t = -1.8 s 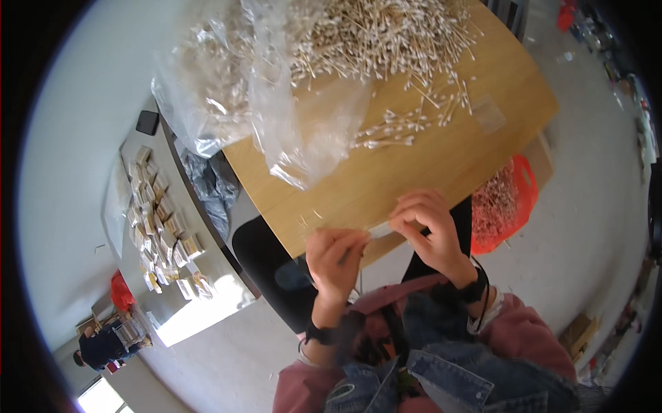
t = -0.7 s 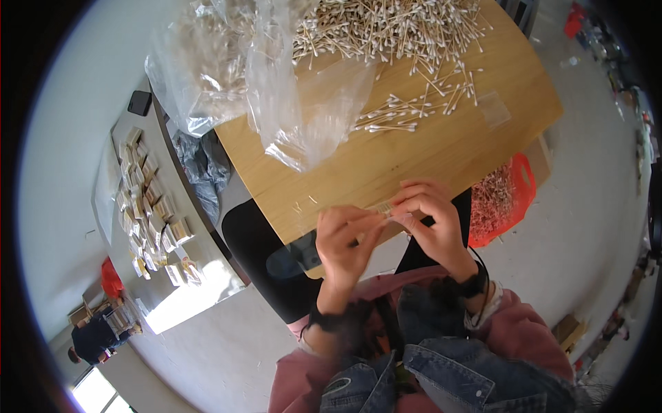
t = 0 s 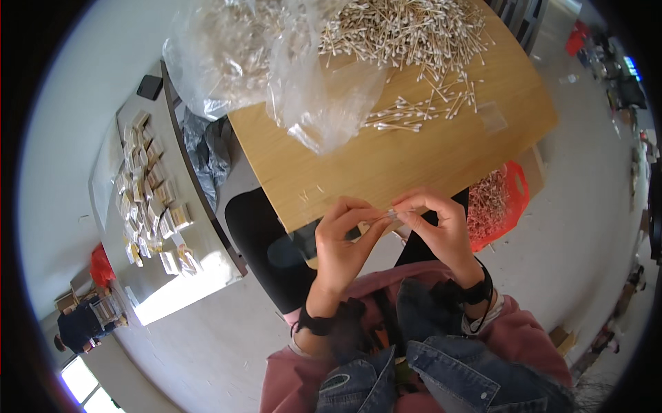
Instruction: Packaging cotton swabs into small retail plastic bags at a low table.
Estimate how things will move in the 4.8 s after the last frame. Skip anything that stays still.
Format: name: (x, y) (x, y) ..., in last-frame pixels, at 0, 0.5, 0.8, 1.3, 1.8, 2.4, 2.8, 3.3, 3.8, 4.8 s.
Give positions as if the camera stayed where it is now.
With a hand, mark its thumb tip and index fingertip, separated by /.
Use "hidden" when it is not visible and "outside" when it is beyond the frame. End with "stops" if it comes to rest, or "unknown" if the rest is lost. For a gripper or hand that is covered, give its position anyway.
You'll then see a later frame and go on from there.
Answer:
filled cotton swab packet with yellow label: (387, 220) (346, 294) (316, 300) (244, 244) (138, 189) (133, 198) (133, 198) (133, 198) hidden hidden
small empty clear plastic bag: hidden hidden hidden hidden hidden (180, 261) (177, 254) (168, 283) (362, 342) (339, 337)
left hand: (382, 220)/(377, 214) (320, 267)/(341, 260) (290, 282)/(313, 278) (209, 267)/(218, 261) (132, 205)/(136, 200) (179, 266)/(165, 270) (172, 255)/(171, 258) (161, 293)/(166, 292) (358, 363)/(341, 329) (345, 333)/(348, 336)
right hand: (404, 213)/(402, 212) (346, 304)/(311, 286) (299, 313)/(280, 305) (333, 220)/(319, 197) (353, 203)/(345, 184) (357, 202)/(349, 183) (354, 199)/(346, 181) (342, 219)/(336, 191) (369, 356)/(348, 324) (358, 342)/(356, 334)

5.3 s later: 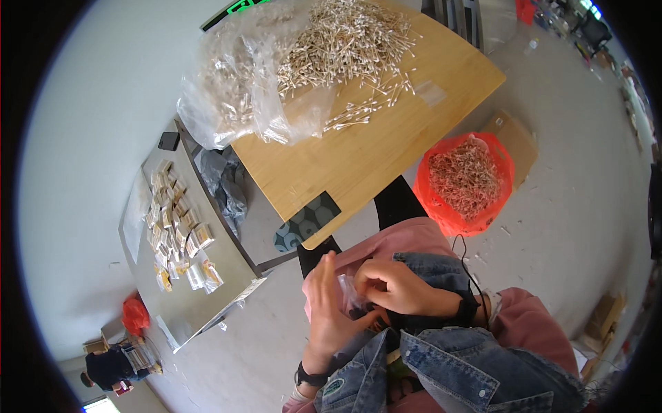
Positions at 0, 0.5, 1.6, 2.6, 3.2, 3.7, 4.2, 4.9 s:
small empty clear plastic bag: (350, 293) (324, 294) (277, 255) (282, 250) (290, 236) (289, 241) stops
small bunch of cotton swabs: (352, 115) (352, 115) (352, 115) (352, 115) (352, 115) (352, 115) (352, 115) (340, 164)
left hand: (360, 289)/(334, 262) (342, 290)/(330, 286) (289, 254)/(274, 253) (289, 253)/(276, 246) (296, 242)/(279, 228) (295, 250)/(274, 219) (300, 255)/(284, 225) (345, 210)/(330, 183)
right hand: (362, 290)/(360, 286) (381, 262)/(374, 260) (396, 214)/(395, 207) (413, 211)/(411, 205) (398, 219)/(395, 213) (456, 188)/(458, 187) (409, 153)/(402, 134) (357, 168)/(342, 161)

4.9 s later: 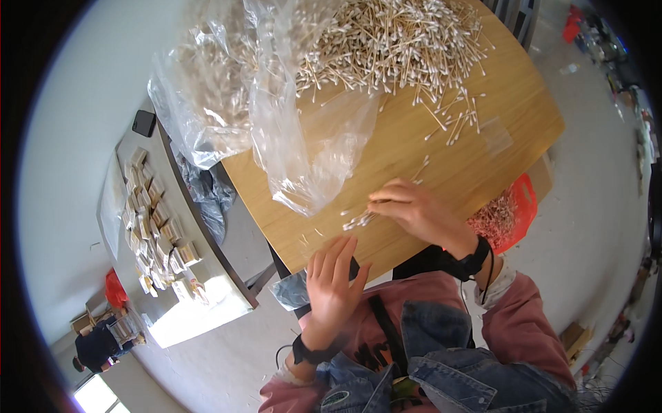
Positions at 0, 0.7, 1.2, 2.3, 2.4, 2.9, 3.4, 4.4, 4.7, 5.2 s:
small bunch of cotton swabs: (370, 215) (387, 210) (364, 226) (365, 214) (363, 215) (363, 211) (366, 191) (363, 207) (363, 208) (369, 207)
left hand: (366, 266)/(355, 239) (357, 238)/(358, 230) (364, 244)/(347, 223) (407, 219)/(358, 185) (401, 221)/(356, 188) (327, 234)/(312, 205) (402, 215)/(351, 179) (358, 221)/(353, 216) (361, 224)/(357, 218) (348, 217)/(343, 200)
right hand: (387, 215)/(371, 206) (429, 188)/(424, 183) (392, 211)/(380, 198) (396, 194)/(388, 187) (396, 198)/(389, 182) (387, 215)/(385, 173) (402, 191)/(394, 167) (399, 192)/(388, 174) (398, 200)/(388, 189) (504, 224)/(504, 219)

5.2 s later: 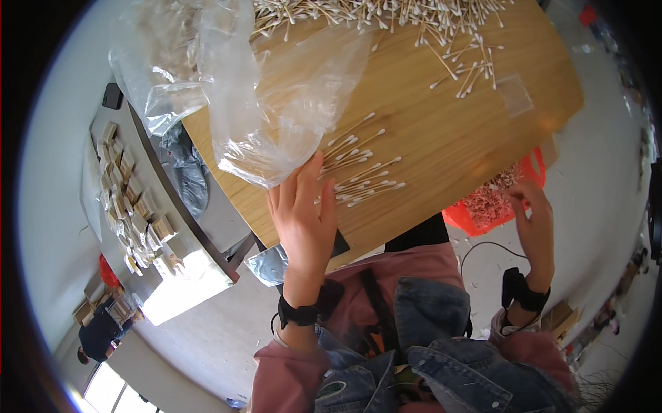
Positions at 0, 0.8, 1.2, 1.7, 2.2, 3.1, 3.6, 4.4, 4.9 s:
small bunch of cotton swabs: (354, 169) (352, 176) (350, 179) (354, 177) (354, 184) (364, 179) (360, 176) (367, 177) (362, 181)
left hand: (329, 181)/(323, 161) (323, 178)/(316, 175) (317, 190)/(312, 186) (325, 207)/(322, 201) (356, 224)/(353, 218) (367, 210)/(366, 205) (361, 193)/(331, 155) (400, 209)/(343, 158) (301, 206)/(275, 170)
right hand: (514, 198)/(514, 192) (407, 191)/(409, 187) (399, 201)/(396, 199) (400, 198)/(393, 192) (391, 212)/(386, 206) (405, 234)/(400, 230) (385, 180)/(387, 147) (511, 167)/(509, 155) (441, 143)/(436, 125)

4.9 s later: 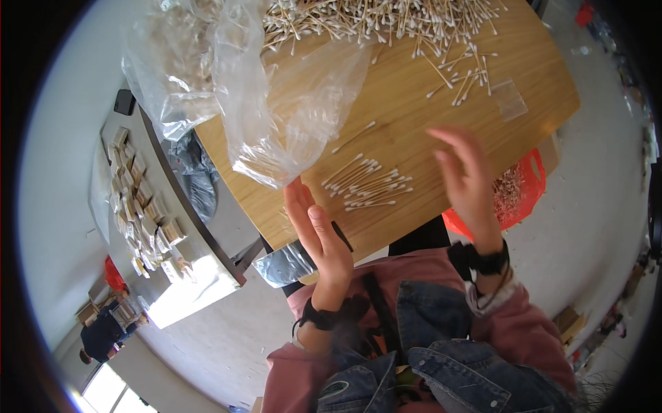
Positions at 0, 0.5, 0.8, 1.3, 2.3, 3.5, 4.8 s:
left hand: (309, 207)/(285, 174) (314, 211)/(299, 170) unknown
right hand: (441, 149)/(436, 132) (385, 166)/(373, 159) (394, 181)/(390, 144) (399, 226)/(396, 218) (393, 181)/(379, 143) (436, 168)/(427, 140) (409, 180)/(412, 149)

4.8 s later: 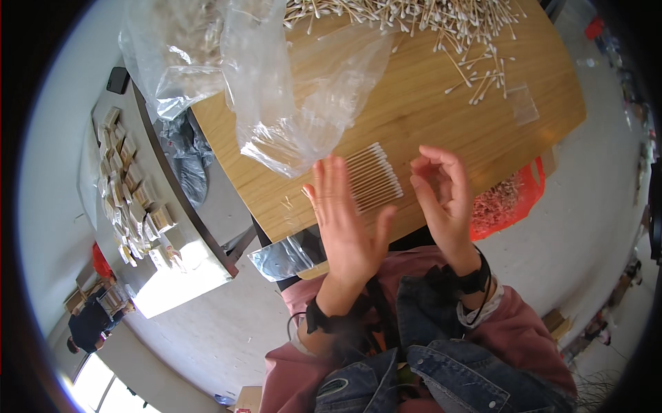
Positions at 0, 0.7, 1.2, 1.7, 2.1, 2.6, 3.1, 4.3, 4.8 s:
left hand: (383, 207)/(316, 163) (412, 205)/(354, 158) unknown
right hand: (423, 176)/(427, 144) (404, 181)/(396, 163) (439, 183)/(434, 161) (499, 195)/(505, 185) (402, 179)/(402, 166) (400, 177)/(392, 160) (482, 187)/(486, 168) (422, 177)/(417, 169) (507, 195)/(508, 184)

